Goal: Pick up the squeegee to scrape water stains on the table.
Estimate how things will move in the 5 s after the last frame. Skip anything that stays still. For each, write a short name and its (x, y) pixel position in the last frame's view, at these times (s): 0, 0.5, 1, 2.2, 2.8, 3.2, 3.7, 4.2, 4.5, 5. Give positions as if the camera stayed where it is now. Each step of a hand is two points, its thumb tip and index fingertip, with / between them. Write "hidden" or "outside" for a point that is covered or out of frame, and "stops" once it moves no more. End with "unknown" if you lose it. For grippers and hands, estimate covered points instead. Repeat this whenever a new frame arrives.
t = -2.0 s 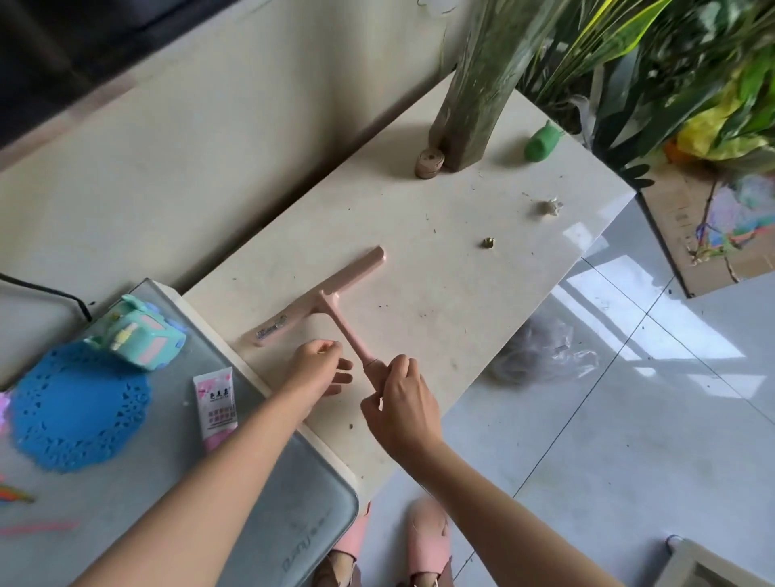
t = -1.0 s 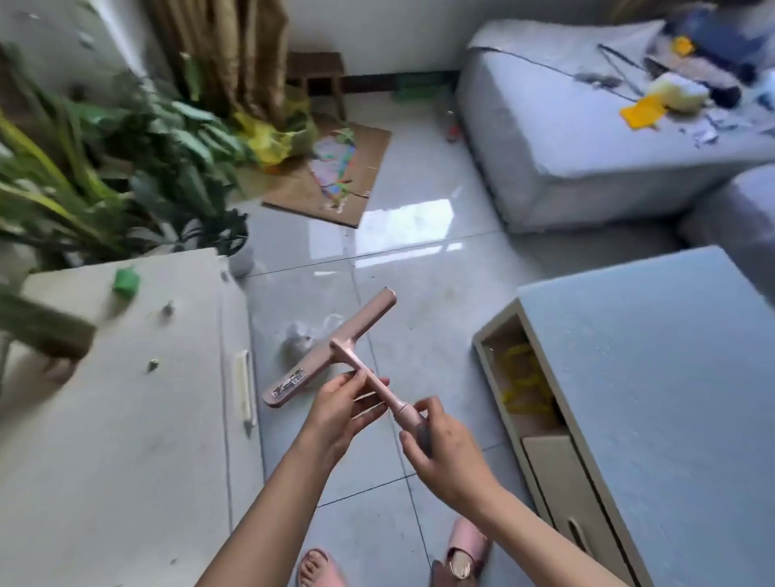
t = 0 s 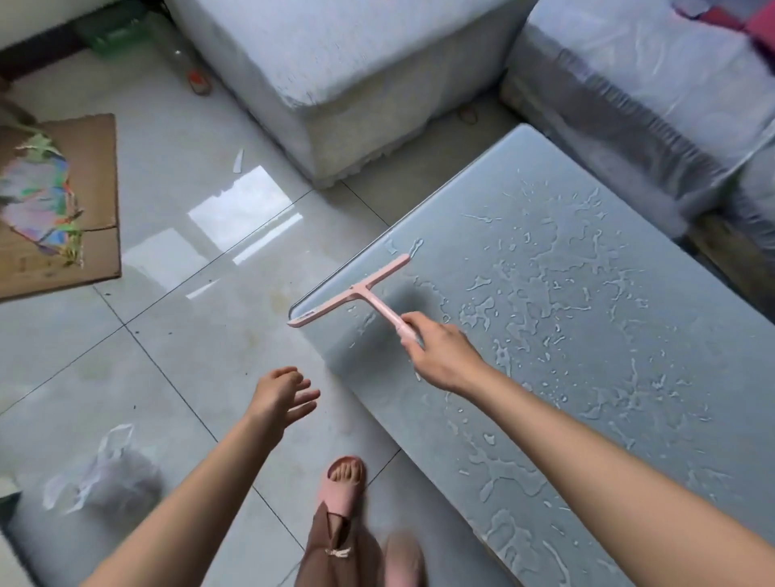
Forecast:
pink squeegee: (369, 297) (382, 318) (346, 281) (380, 255) (411, 262) (395, 292) (340, 279) (386, 288) (345, 271) (352, 274)
left hand: (296, 377)/(296, 368) (302, 327)/(307, 313) (291, 305)/(300, 320) (298, 303)/(291, 314) (288, 319)/(293, 317) (280, 317)/(288, 310) (285, 320)/(292, 316) (268, 320)/(297, 301) (264, 319)/(290, 311) (289, 311)/(305, 288)
right hand: (400, 333)/(396, 317) (425, 364)/(417, 339) (388, 308)/(381, 293) (415, 269)/(410, 271) (440, 274)/(434, 279) (435, 314)/(432, 312) (369, 299)/(365, 291) (412, 307)/(406, 298) (382, 290)/(376, 288) (396, 297)/(375, 279)

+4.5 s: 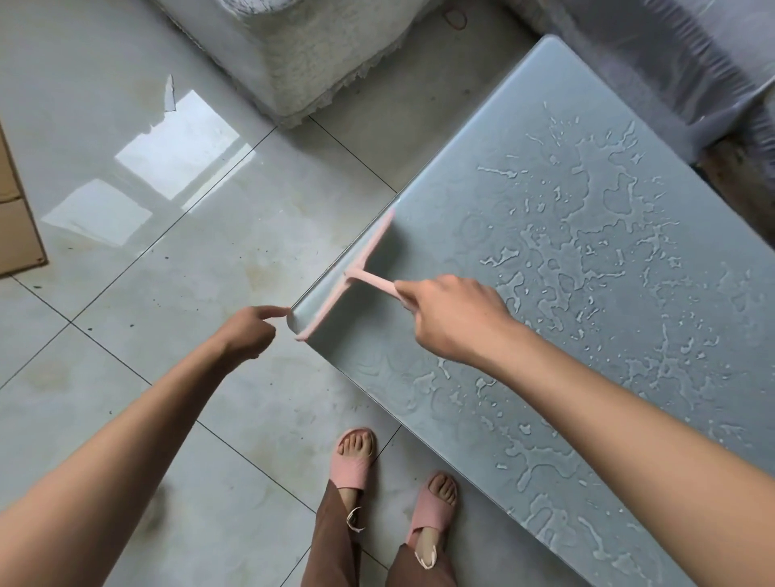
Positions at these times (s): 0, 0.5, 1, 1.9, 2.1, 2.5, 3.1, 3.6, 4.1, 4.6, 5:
pink squeegee: (364, 277) (374, 282) (480, 279) (472, 204) (532, 240) (491, 144) (546, 134) (622, 150) (602, 138) (573, 104) (607, 53)
left hand: (257, 329)/(286, 311) (288, 320)/(301, 283) (357, 306)/(368, 273) (377, 276)/(382, 269) (383, 269)/(386, 265) (398, 224)/(397, 216) (447, 204)/(451, 170) (467, 211)/(459, 170) (470, 213)/(450, 189) (455, 213)/(448, 189) (456, 166)/(450, 175)
right hand: (418, 301)/(406, 295) (437, 309)/(404, 283) (533, 300)/(510, 289) (522, 228)/(499, 215) (594, 268)/(566, 257) (533, 167)/(511, 158) (589, 155)/(563, 152) (671, 158)/(644, 162) (649, 158)/(623, 165) (615, 126)/(589, 125) (654, 76)/(625, 71)

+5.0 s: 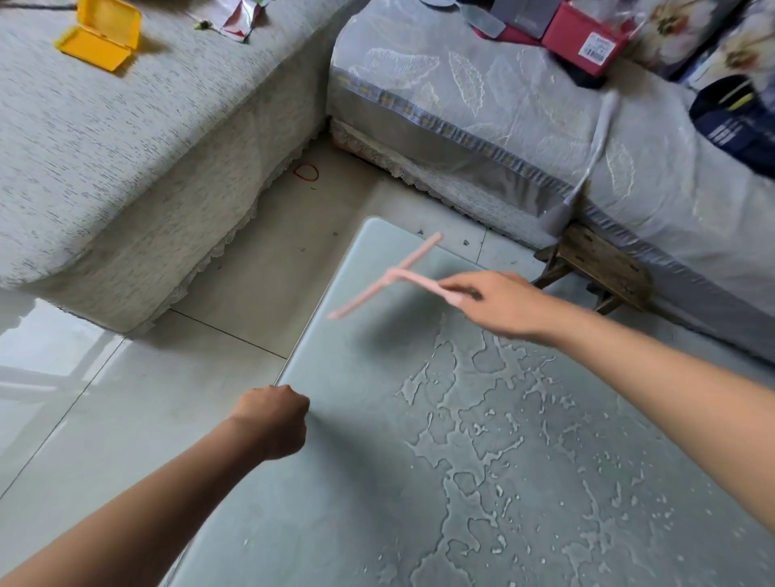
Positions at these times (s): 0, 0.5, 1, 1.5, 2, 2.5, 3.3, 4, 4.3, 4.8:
pink squeegee: (404, 275) (451, 333) (486, 307) (458, 312) (505, 432) (455, 428) (505, 526) outside outside outside
left hand: (294, 410)/(296, 409) (325, 389)/(330, 336) (323, 399)/(324, 350) (308, 385)/(322, 349) (303, 381)/(325, 349) (308, 373)/(326, 350) (305, 490)/(317, 438) outside/(302, 529) outside/(285, 555) outside
right hand: (456, 293)/(430, 285) (494, 380)/(475, 361) (514, 346)/(496, 326) (493, 347)/(473, 331) (566, 480)/(538, 455) (535, 484)/(506, 457) (577, 569)/(542, 535) outside outside outside

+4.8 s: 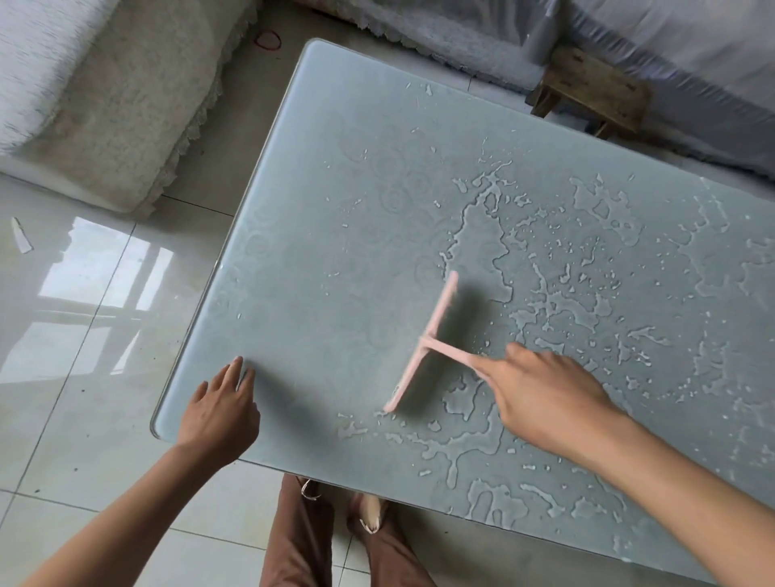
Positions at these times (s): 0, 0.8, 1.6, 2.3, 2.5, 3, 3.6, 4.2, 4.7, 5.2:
pink squeegee: (437, 346) (362, 329) (245, 306) (278, 241) (265, 232) (262, 172) (303, 129) (379, 121) (418, 119) (363, 61)
left hand: (253, 394)/(250, 354) (186, 407)/(170, 368) (180, 368)/(181, 378) (229, 311)/(222, 277) (235, 293)/(234, 259) (253, 249)/(249, 217) (261, 202)/(269, 172) (276, 172)/(287, 142) (283, 147)/(293, 121) (284, 129)/(290, 140)
right hand: (485, 370)/(457, 342) (406, 339)/(379, 327) (298, 311)/(268, 295) (325, 236)/(313, 236) (317, 230)/(306, 227) (309, 164)/(298, 167) (345, 119)/(331, 122) (426, 109)/(405, 116) (462, 106)/(442, 116) (409, 56)/(389, 60)

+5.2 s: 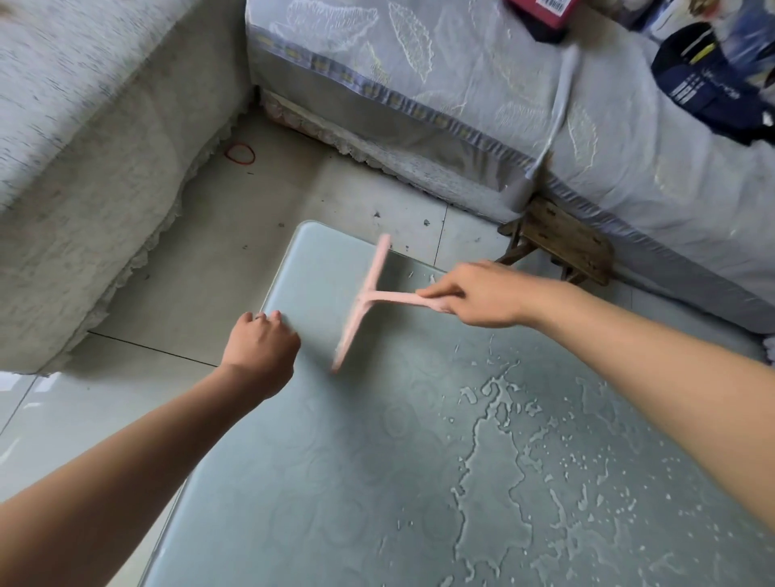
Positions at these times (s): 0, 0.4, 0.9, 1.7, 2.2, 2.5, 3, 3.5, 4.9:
pink squeegee: (378, 295) (492, 353) (519, 405) (568, 485) (545, 473) outside outside outside outside
left hand: (268, 342)/(273, 347) (275, 360)/(274, 330) (346, 384)/(358, 339) (383, 425)/(399, 381) (353, 465)/(381, 415) (338, 548)/(358, 480) outside/(324, 559) outside outside
right hand: (435, 303)/(408, 295) (550, 371)/(522, 365) (576, 482)/(545, 432) (625, 565)/(603, 532) (594, 549)/(564, 498) outside outside outside outside

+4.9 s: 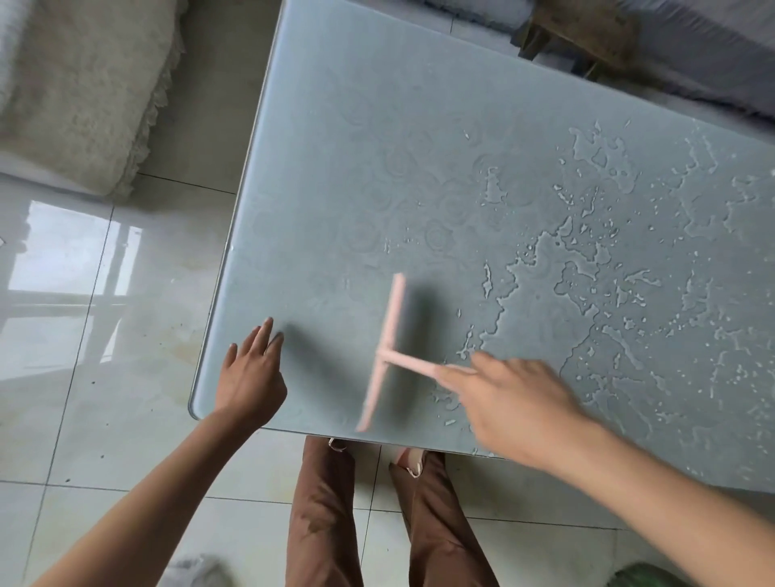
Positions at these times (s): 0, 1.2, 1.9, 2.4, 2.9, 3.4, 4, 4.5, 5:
pink squeegee: (395, 357) (277, 365) (400, 328) (363, 292) (466, 239) (485, 203) (402, 140) (407, 130) (498, 155)
left hand: (261, 366)/(273, 322) (184, 403)/(200, 367) (274, 386)/(243, 339) (315, 345)/(300, 300) (334, 291)/(333, 249) (335, 233)/(341, 200) (323, 186)/(333, 143) (341, 167)/(350, 128) (285, 184)/(295, 140)
right hand: (449, 385)/(410, 353) (350, 380)/(328, 363) (453, 339)/(432, 326) (413, 297)/(392, 282) (521, 257)/(494, 246) (547, 224)/(515, 211) (467, 155)/(439, 147) (461, 144)/(432, 139) (534, 161)/(503, 158)

